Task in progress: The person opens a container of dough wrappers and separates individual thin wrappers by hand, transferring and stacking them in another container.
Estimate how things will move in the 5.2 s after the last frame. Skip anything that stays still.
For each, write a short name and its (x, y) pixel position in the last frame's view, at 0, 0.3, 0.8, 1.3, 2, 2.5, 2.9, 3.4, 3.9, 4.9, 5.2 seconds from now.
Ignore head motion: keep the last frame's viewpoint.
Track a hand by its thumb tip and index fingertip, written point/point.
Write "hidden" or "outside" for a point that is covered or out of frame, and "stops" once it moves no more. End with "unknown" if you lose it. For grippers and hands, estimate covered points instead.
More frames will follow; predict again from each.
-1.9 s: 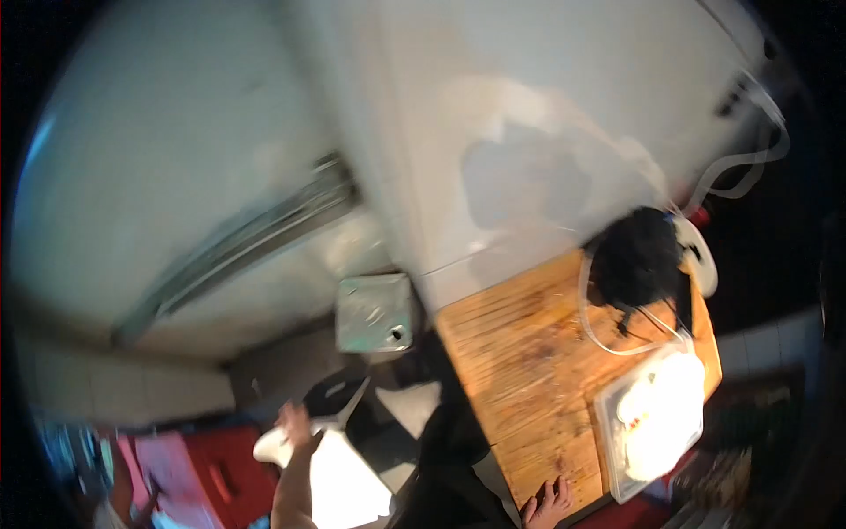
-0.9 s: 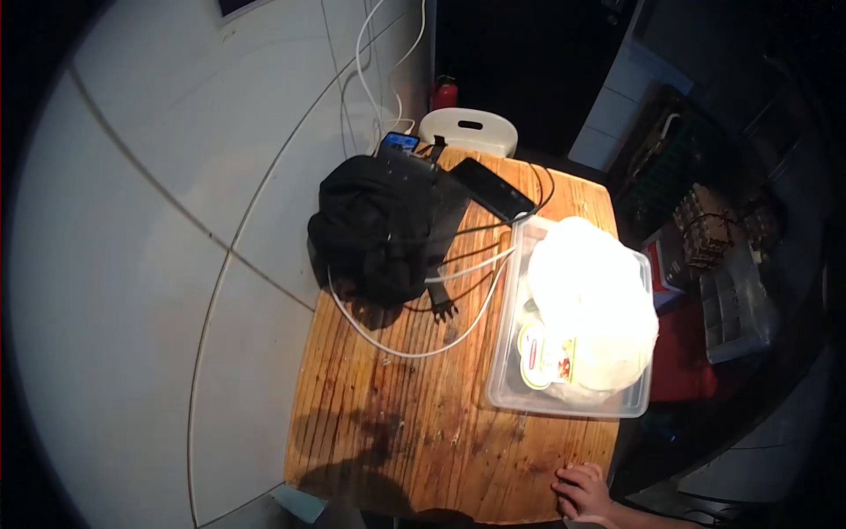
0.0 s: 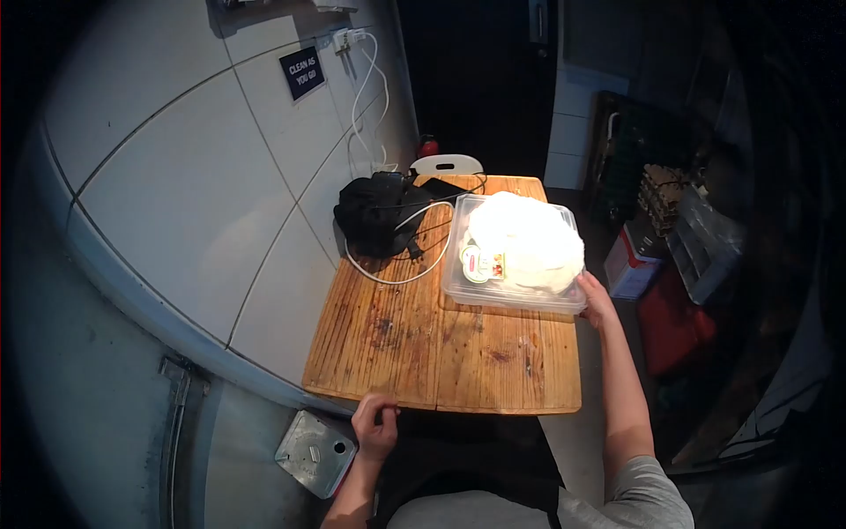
clear plastic container of wrappers: (516, 258) (513, 267) (494, 362) (502, 369) stops
clear plastic lid with label: (517, 253) (514, 262) (495, 359) (524, 270) (540, 241) stops
dough wrapper with green leaf strip: hidden hidden hidden hidden hidden hidden (510, 354) (510, 354) (508, 355) (554, 206) (538, 206)
thin round dough wrapper: hidden hidden hidden hidden (510, 347) (511, 320) (685, 377) (645, 356) (643, 385) (632, 372) (646, 376)
left hand: (389, 403)/(392, 404) (439, 294)/(433, 278) (411, 352)/(414, 340) (417, 250)/(438, 242) (473, 304)/(469, 291) (479, 239)/(495, 234) (482, 326)/(469, 300) (485, 402)/(506, 360) (466, 392)/(486, 382) (521, 143)/(520, 142) (522, 220)/(528, 214)
right hand: (578, 273)/(572, 271) (570, 297)/(572, 290) (567, 407)/(590, 375) (628, 311)/(620, 287) (569, 269)/(566, 271) (576, 288)/(563, 276) (716, 353)/(702, 335) (686, 341)/(668, 318) (683, 352)/(670, 330) (669, 351)/(659, 332) (672, 360)/(663, 343)

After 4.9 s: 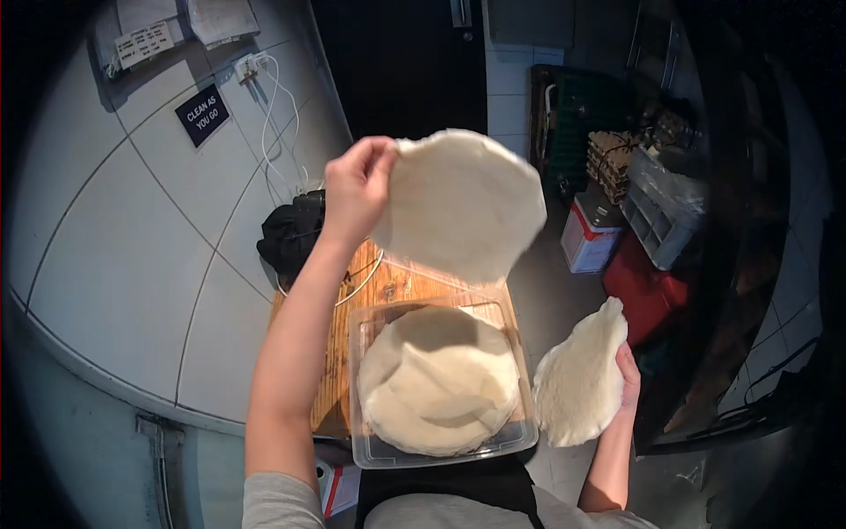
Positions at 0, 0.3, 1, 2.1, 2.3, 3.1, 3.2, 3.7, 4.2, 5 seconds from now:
dough wrapper with green leaf strip: (459, 208) (458, 204) (422, 270) stops
thin round dough wrapper: (580, 376) (600, 375) (581, 383) (446, 384) (444, 380) (425, 398) (424, 398) (392, 309) (432, 392) (425, 400)
left hand: (394, 152)/(395, 150) (428, 228)/(434, 221) (391, 421)/(406, 416) (466, 417)/(461, 383) (460, 401)/(453, 374) (417, 366)/(418, 359) (414, 358)/(420, 359) (420, 340)/(417, 337) (418, 378)/(419, 378) (412, 369)/(407, 376)
right hand: (621, 348)/(608, 326) (628, 354)/(617, 334) (623, 357)/(610, 326) (471, 392)/(470, 388) (467, 392)/(468, 393) (453, 423)/(462, 421) (451, 427)/(452, 417) (422, 353)/(426, 321) (467, 390)/(459, 400) (455, 370)/(469, 382)

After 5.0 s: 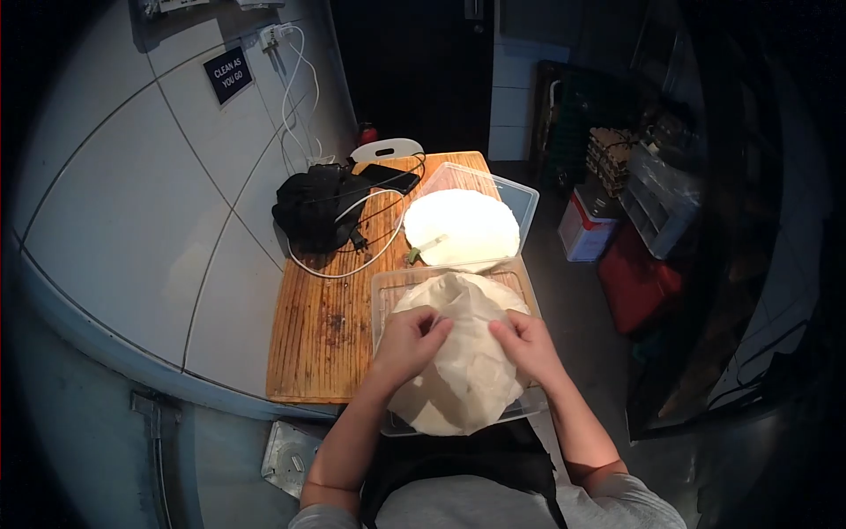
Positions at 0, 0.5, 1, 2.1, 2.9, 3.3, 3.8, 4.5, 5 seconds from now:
thin round dough wrapper: (460, 357) (452, 365) (458, 343) (468, 315) (471, 324) (466, 324) (471, 341) (478, 338) (490, 316)
left hand: (449, 324)/(441, 333) (445, 321)/(442, 315) (406, 307)/(406, 311) (391, 296)/(392, 296) (432, 286)/(425, 293) (401, 318)/(407, 310) (453, 308)/(444, 320) (434, 312)/(436, 290) (399, 290)/(398, 292)
right hand: (490, 325)/(501, 339) (479, 341)/(470, 327) (509, 317)/(495, 300) (540, 245)/(534, 257) (491, 284)/(500, 288) (517, 296)/(500, 289) (482, 298)/(489, 281) (490, 311)/(507, 306) (530, 269)/(529, 276)

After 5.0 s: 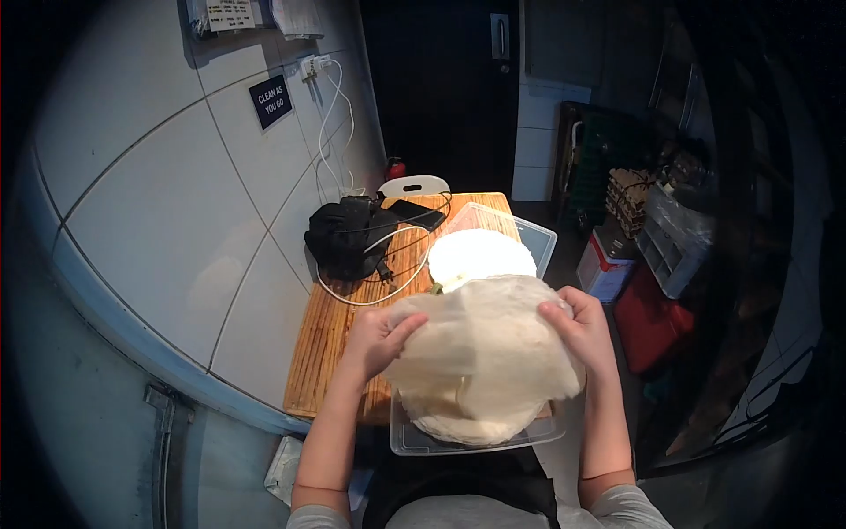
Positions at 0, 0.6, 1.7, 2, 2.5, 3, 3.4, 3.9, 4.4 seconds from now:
thin round dough wrapper: (502, 346) (591, 366) (485, 353) (474, 373) (475, 365) (452, 368) stops
left hand: (422, 318)/(421, 321) (345, 296)/(361, 303) (414, 321)/(428, 321) (412, 332)/(418, 328) (490, 405)/(489, 366) (391, 338)/(376, 310) (494, 398)/(490, 377) (478, 385)/(477, 392) (483, 376)/(482, 374)
right hand: (541, 306)/(540, 312) (638, 301)/(632, 296) (554, 287)/(536, 284) (540, 360)/(539, 347) (507, 371)/(514, 338) (515, 380)/(509, 361) (508, 388)/(501, 372) (494, 388)/(497, 375) (492, 384)/(493, 380)

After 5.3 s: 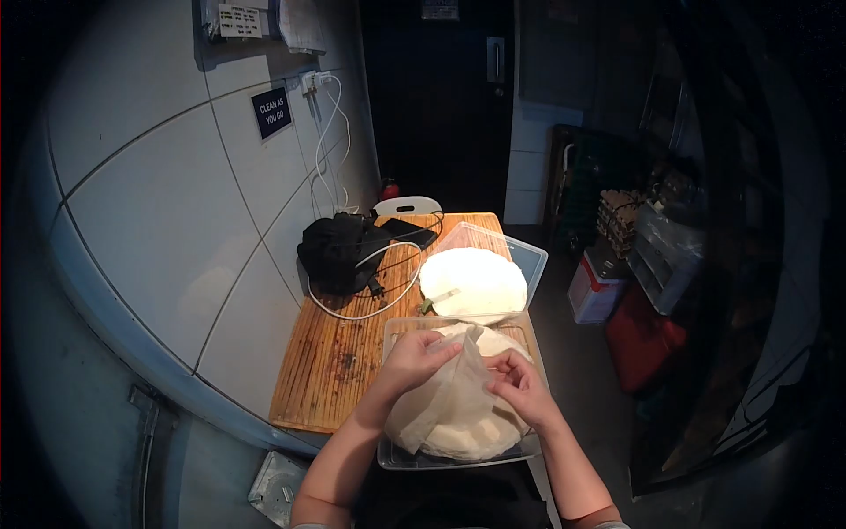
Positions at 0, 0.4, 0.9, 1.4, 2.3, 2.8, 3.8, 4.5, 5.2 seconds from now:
thin round dough wrapper: (447, 389) (459, 386) (466, 385) (467, 384) (468, 370) (464, 350) (472, 369) (481, 373) (551, 349)
thin round dough wrapper: hidden hidden hidden hidden hidden hidden hidden (391, 371) (359, 374)
left hand: (460, 347)/(455, 352) (438, 328)/(434, 328) (435, 349)/(439, 342) (458, 340)/(454, 340) (450, 349)/(455, 347) (396, 349)/(399, 348) (403, 336)/(413, 342) (348, 348)/(361, 353) (323, 325)/(296, 304)
right hand: (484, 382)/(489, 377) (497, 326)/(502, 343) (492, 330)/(491, 341) (472, 329)/(478, 336) (483, 342)/(478, 314) (534, 307)/(528, 303) (524, 321)/(530, 333) (546, 326)/(548, 334) (559, 303)/(558, 309)

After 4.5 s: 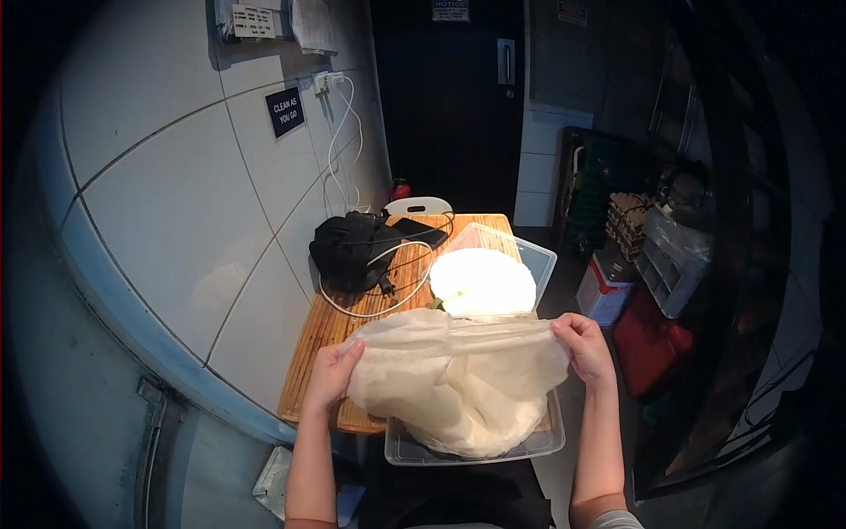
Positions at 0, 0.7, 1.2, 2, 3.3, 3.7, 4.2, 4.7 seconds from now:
thin round dough wrapper: (489, 370) (558, 347) (486, 336) (475, 377) (458, 385) (480, 386) stops
thin round dough wrapper: (400, 368) (369, 370) (356, 371) stops
left hand: (359, 343)/(371, 349) (335, 321)/(308, 300) (459, 297)/(460, 292) (432, 375)/(432, 372) (478, 344)/(477, 343) (457, 405)/(458, 380) (437, 368)/(442, 334) (451, 368)/(453, 341)
right hand: (554, 325)/(555, 333) (566, 302)/(566, 309) (532, 288)/(528, 286) (526, 390)/(516, 379) (470, 363)/(474, 336) (520, 342)/(515, 347) (506, 343)/(507, 334) (514, 356)/(505, 348)

